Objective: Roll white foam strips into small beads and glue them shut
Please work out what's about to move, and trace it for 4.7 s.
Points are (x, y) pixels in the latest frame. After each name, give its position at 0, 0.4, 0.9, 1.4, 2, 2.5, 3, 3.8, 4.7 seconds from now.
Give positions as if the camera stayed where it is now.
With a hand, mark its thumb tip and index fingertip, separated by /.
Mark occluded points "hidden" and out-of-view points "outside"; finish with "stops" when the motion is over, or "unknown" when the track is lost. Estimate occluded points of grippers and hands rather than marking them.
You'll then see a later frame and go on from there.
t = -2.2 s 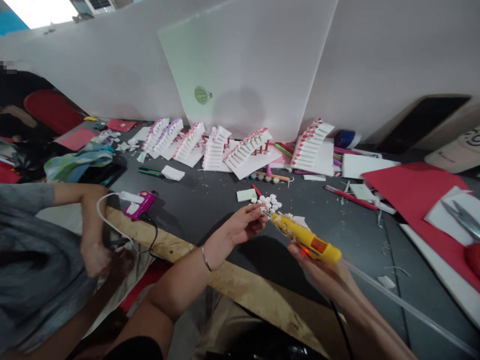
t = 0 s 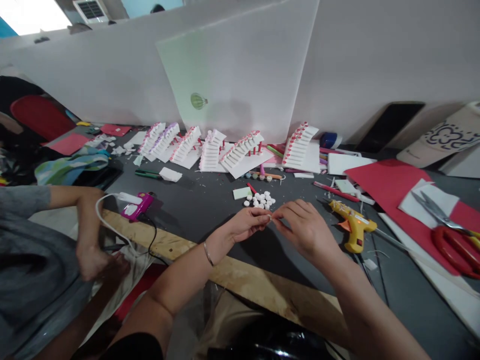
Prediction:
left hand: (272, 221)/(271, 219) (270, 215)/(267, 217) (269, 213)/(266, 215) (269, 213)/(266, 215) (267, 210)/(263, 212) (271, 213)/(270, 213) (270, 210)/(268, 210) (277, 219)/(273, 213) (272, 228)/(271, 225)
right hand: (274, 218)/(273, 221) (277, 220)/(268, 218) (276, 221)/(268, 219) (275, 220)/(268, 219) (275, 223)/(274, 227) (288, 219)/(279, 210) (291, 223)/(276, 207) (292, 208)/(294, 214) (290, 207)/(292, 209)

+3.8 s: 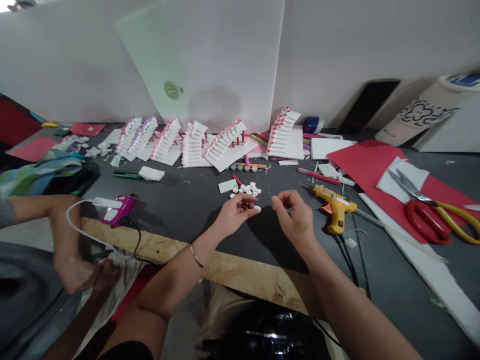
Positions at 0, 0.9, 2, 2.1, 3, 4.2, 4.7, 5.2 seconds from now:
left hand: (261, 211)/(258, 205) (259, 219)/(257, 217) (259, 217)/(258, 216) (258, 213)/(257, 214) (260, 207)/(258, 210) (236, 202)/(239, 196) (253, 207)/(252, 200) (243, 202)/(244, 204)
right hand: (275, 198)/(277, 205) (274, 197)/(276, 200) (266, 214)/(262, 215) (263, 214)/(261, 215) (259, 207)/(261, 210) (272, 198)/(267, 199) (264, 204)/(256, 204) (250, 216)/(242, 202)

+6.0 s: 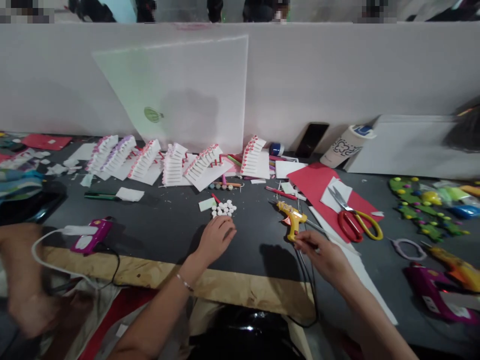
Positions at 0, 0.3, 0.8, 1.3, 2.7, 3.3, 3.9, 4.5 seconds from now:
white foam sheet: (336, 195) (336, 195) (337, 190) (338, 183) (259, 226) (256, 211) (256, 211) (263, 223)
left hand: (232, 229)/(233, 231) (237, 239)/(232, 246) (230, 263)/(234, 263) (228, 264)/(232, 263) (255, 224)/(253, 229) (255, 209)/(252, 207) (245, 202)/(256, 207) (249, 209)/(252, 208)
right hand: (297, 240)/(297, 243) (335, 213)/(334, 212) unknown

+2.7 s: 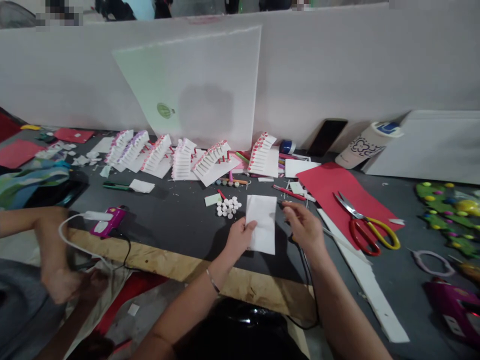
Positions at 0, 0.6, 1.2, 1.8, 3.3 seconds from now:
white foam sheet: (261, 223) (260, 208) (259, 208) (265, 221) (255, 208)
left hand: (257, 221)/(256, 226) (258, 206)/(256, 204) (248, 198)/(260, 204) (252, 206)/(255, 205) (251, 202)/(252, 202)
right hand: (289, 207)/(285, 208) (310, 244)/(312, 249) (260, 214)/(259, 210) (254, 202)/(257, 206) (266, 200)/(265, 193)

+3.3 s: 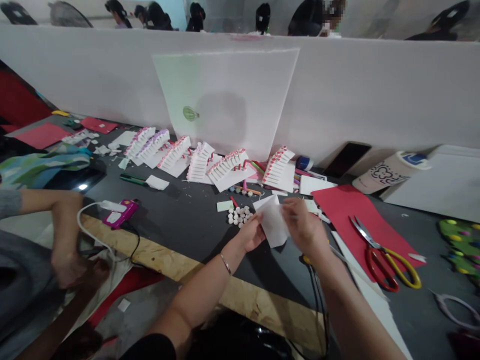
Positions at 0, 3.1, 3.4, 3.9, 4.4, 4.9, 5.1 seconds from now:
white foam sheet: (271, 220) (246, 208) (251, 212) (259, 217) stops
scissors with red and yellow handles: (377, 247) (284, 271) (282, 267) (285, 263) stops
left hand: (266, 214)/(267, 213) (240, 201)/(248, 196) (248, 206)/(255, 204) (261, 228)/(261, 216) (253, 216)/(262, 208) (263, 224)/(268, 214) (262, 224)/(267, 218)
right hand: (285, 214)/(283, 207) (294, 276)/(269, 273) (293, 270)/(268, 269) (296, 266)/(268, 265) (303, 268)/(275, 264) stops

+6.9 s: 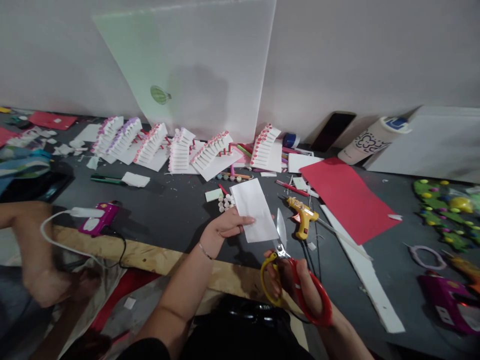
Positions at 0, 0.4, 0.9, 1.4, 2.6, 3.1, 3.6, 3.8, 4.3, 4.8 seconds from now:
white foam sheet: (254, 210) (257, 214) (258, 214) (258, 213) (260, 222) (262, 227) (262, 228) (262, 224) (264, 214) (239, 238)
scissors with red and yellow handles: (283, 253) (284, 250) (284, 250) (283, 251) (282, 247) (284, 241) (283, 240) (296, 235) (303, 233) (289, 226)
left hand: (257, 223)/(263, 212) (258, 227)/(263, 217) (258, 227)/(264, 218) (254, 211)/(260, 208) (261, 220)/(266, 214) (264, 226)/(268, 220) (260, 225)/(263, 219) (262, 222)/(265, 218) (260, 209)/(262, 204) (226, 237)/(228, 231)
right hand: (299, 259)/(269, 261) (303, 251)/(270, 258) (303, 254)/(268, 258) (293, 258)/(273, 263) (284, 251)/(278, 237) (295, 249)/(282, 230) (293, 244)/(283, 233) (301, 244)/(290, 232) (277, 237)/(291, 226) (278, 233)/(286, 222)

